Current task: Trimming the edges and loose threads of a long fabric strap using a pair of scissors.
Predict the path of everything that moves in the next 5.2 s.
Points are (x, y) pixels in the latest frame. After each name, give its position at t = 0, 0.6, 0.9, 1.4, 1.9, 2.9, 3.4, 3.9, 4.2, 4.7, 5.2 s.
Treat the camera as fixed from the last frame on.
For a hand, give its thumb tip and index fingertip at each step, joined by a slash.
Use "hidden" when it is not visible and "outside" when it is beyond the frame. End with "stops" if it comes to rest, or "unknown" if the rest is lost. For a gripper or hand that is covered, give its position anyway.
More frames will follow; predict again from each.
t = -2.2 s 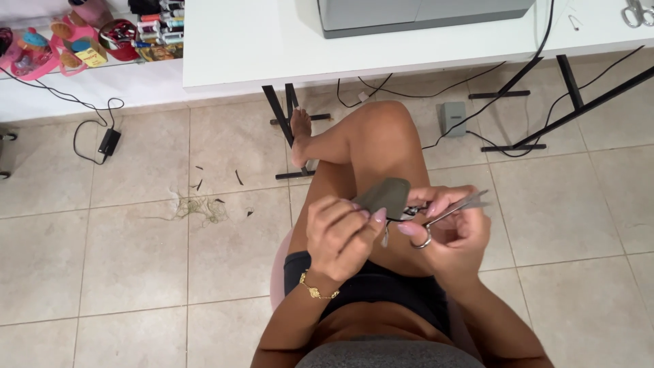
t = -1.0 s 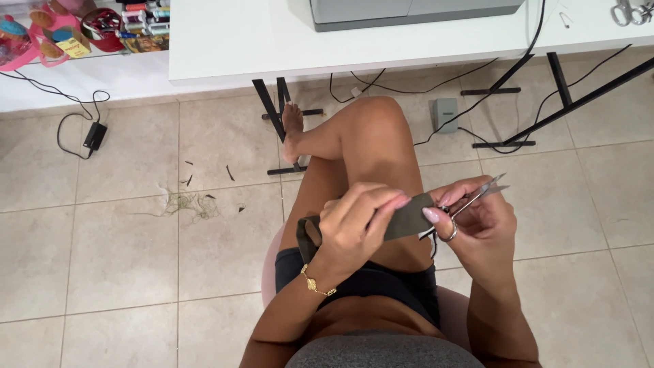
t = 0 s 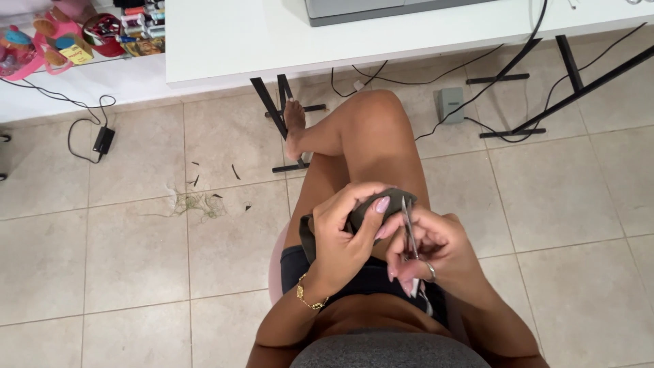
olive green fabric strap: (372, 208) (371, 211) (369, 211) (376, 216) (375, 212) (375, 217) (366, 224) (363, 233) stops
small silver scissors: (411, 239) (408, 239) (407, 237) (441, 218) (450, 213) (431, 221) (418, 247) (423, 250) (423, 250) (420, 248) (418, 246)
left hand: (383, 194)/(391, 191) (383, 200)/(387, 202) (382, 200)/(386, 202) (386, 203)/(390, 203) (392, 203)/(392, 201) (392, 207)/(401, 204) (390, 213)/(401, 213) (389, 219)/(405, 231) (387, 217)/(403, 234) (386, 210)/(398, 238) (385, 208)/(392, 240)
right hand: (392, 282)/(384, 240) (382, 271)/(380, 238) (385, 270)/(380, 239) (405, 211)/(424, 188) (414, 187)/(418, 191) (406, 193)/(404, 194) (400, 292)/(393, 249) (415, 295)/(395, 255) (418, 295)/(395, 257) (411, 292)/(394, 253) (401, 288)/(393, 252)

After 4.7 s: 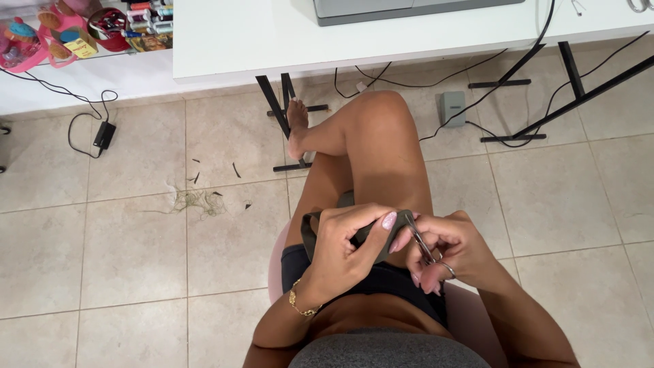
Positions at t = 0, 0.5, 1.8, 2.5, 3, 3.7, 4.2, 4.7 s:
olive green fabric strap: (368, 230) (368, 227) (387, 234) (374, 230) (373, 231) (385, 232) (388, 234) (387, 222)
small silver scissors: (424, 246) (422, 244) (439, 237) (421, 254) (421, 250) (471, 237) (460, 237) (447, 212)
left hand: (392, 208)/(403, 235) (390, 205)/(397, 238) (397, 217)/(406, 219) (390, 213)/(406, 211) (386, 209)/(406, 213) (392, 207)/(409, 223) (396, 210)/(413, 226) (394, 203)/(410, 197)
right hand: (415, 290)/(397, 252) (405, 286)/(396, 250) (411, 206)/(407, 204) (397, 293)/(395, 254) (402, 290)/(396, 251) (435, 254)/(446, 225) (423, 207)/(427, 208) (403, 227)/(411, 213)

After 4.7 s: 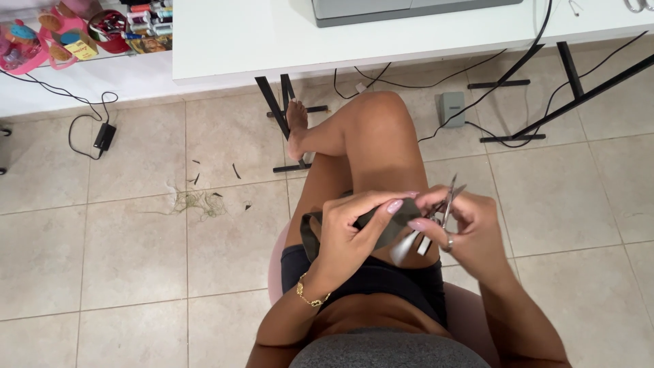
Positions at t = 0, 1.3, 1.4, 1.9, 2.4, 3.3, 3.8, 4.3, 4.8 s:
olive green fabric strap: (388, 220) (391, 215) (392, 215) (401, 211) (390, 185) (341, 143) (350, 145) (348, 141) (346, 140)
small silver scissors: (448, 210) (457, 276) (471, 279) (503, 259) (456, 170) (380, 164) (378, 162) stops
left hand: (395, 200)/(411, 194) (347, 200)/(354, 220) (343, 199)/(348, 217) (340, 197)/(330, 223) (384, 184)/(395, 181) (346, 140)/(350, 134) (347, 137)/(360, 141) (344, 130)/(356, 150) (346, 128)/(351, 152)
right hand: (404, 225)/(412, 211) (434, 239)/(429, 241) (443, 241)/(441, 241) (480, 209)/(478, 222) (417, 165)/(434, 157) (366, 181)/(365, 170) (366, 178)/(358, 174) (363, 176)/(354, 172) (368, 170)/(356, 170)

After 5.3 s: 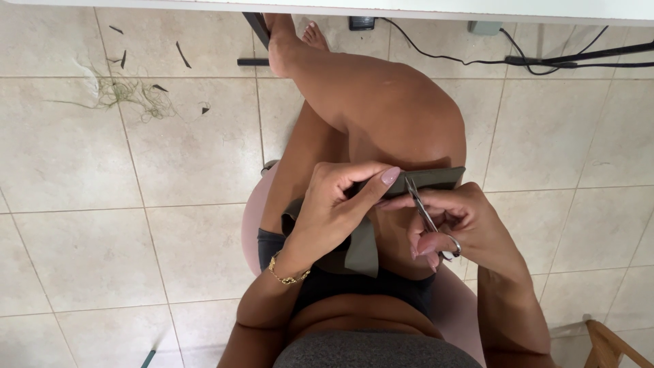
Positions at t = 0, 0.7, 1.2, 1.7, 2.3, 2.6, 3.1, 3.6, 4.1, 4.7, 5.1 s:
olive green fabric strap: (388, 186) (390, 185) (389, 187) (391, 187) (401, 189) (399, 182) (403, 186) stops
small silver scissors: (424, 213) (423, 210) (425, 212) (429, 209) (454, 230) (435, 209) (442, 209) (448, 198) (443, 207) (439, 206) (434, 204)
left hand: (394, 173)/(404, 189) (392, 173)/(408, 191) (393, 175)/(412, 182) (388, 175)/(407, 185) (389, 177)/(409, 179) (406, 174)/(418, 168) stops
right hand: (415, 247)/(386, 206) (410, 247)/(392, 208) (415, 249)/(397, 211) (409, 239)/(402, 208) (423, 261)/(425, 242) (419, 243)/(407, 220) (436, 246)/(411, 224) (451, 226)/(418, 209) (448, 243)/(414, 227) (438, 238)/(411, 217) (416, 230)/(410, 215)

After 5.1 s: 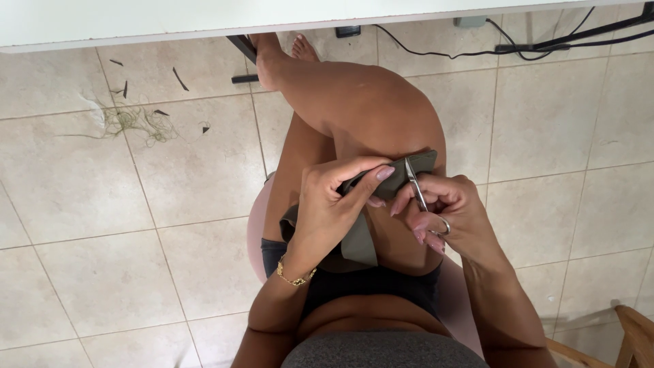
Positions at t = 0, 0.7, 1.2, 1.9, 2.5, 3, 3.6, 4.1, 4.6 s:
olive green fabric strap: (388, 181) (391, 181) (390, 182) (392, 183) (393, 182) (396, 184) (401, 188) (392, 183) (391, 183)
small silver scissors: (420, 196) (420, 198) (419, 196) (424, 195) (453, 189) (520, 185) (495, 166) (420, 208) (421, 205)
right hand: (403, 223)/(399, 210) (405, 228)/(400, 214) (400, 223)/(400, 213) (403, 214)/(404, 210) (426, 156)/(433, 146) (476, 154)/(474, 158) (466, 134)/(465, 137) (398, 239)/(399, 193) (405, 238)/(398, 193)

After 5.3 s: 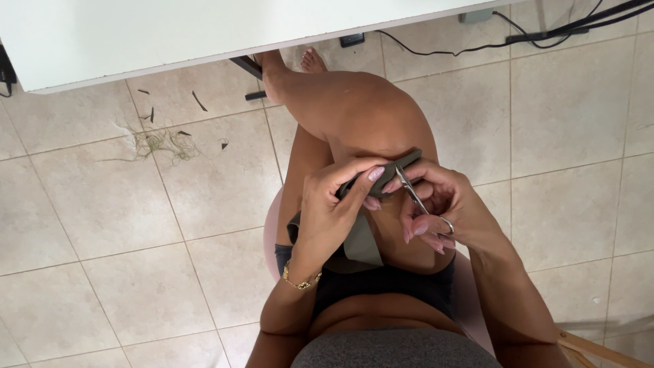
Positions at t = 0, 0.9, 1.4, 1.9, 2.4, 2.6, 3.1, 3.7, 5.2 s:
olive green fabric strap: (379, 181) (380, 181) (379, 181) (380, 182) (381, 181) (381, 181) (386, 181) (387, 183) (388, 194)
small silver scissors: (418, 201) (417, 199) (418, 202) (418, 201) (421, 200) (420, 201) (435, 185) (444, 181) (472, 198)
left hand: (375, 168)/(392, 162) (376, 171)/(392, 161) (376, 171)/(392, 161) (376, 170)/(392, 159) (377, 169)/(394, 163) (378, 169)/(395, 162) (377, 171)/(392, 163) (379, 174)/(393, 165) (406, 212)/(392, 178)
right hand: (409, 232)/(392, 189) (414, 225)/(395, 183) (415, 229)/(395, 191) (419, 228)/(394, 190) (422, 225)/(397, 187) (422, 225)/(396, 190) (444, 199)/(413, 166) (404, 151)/(406, 151) (434, 175)/(435, 180)

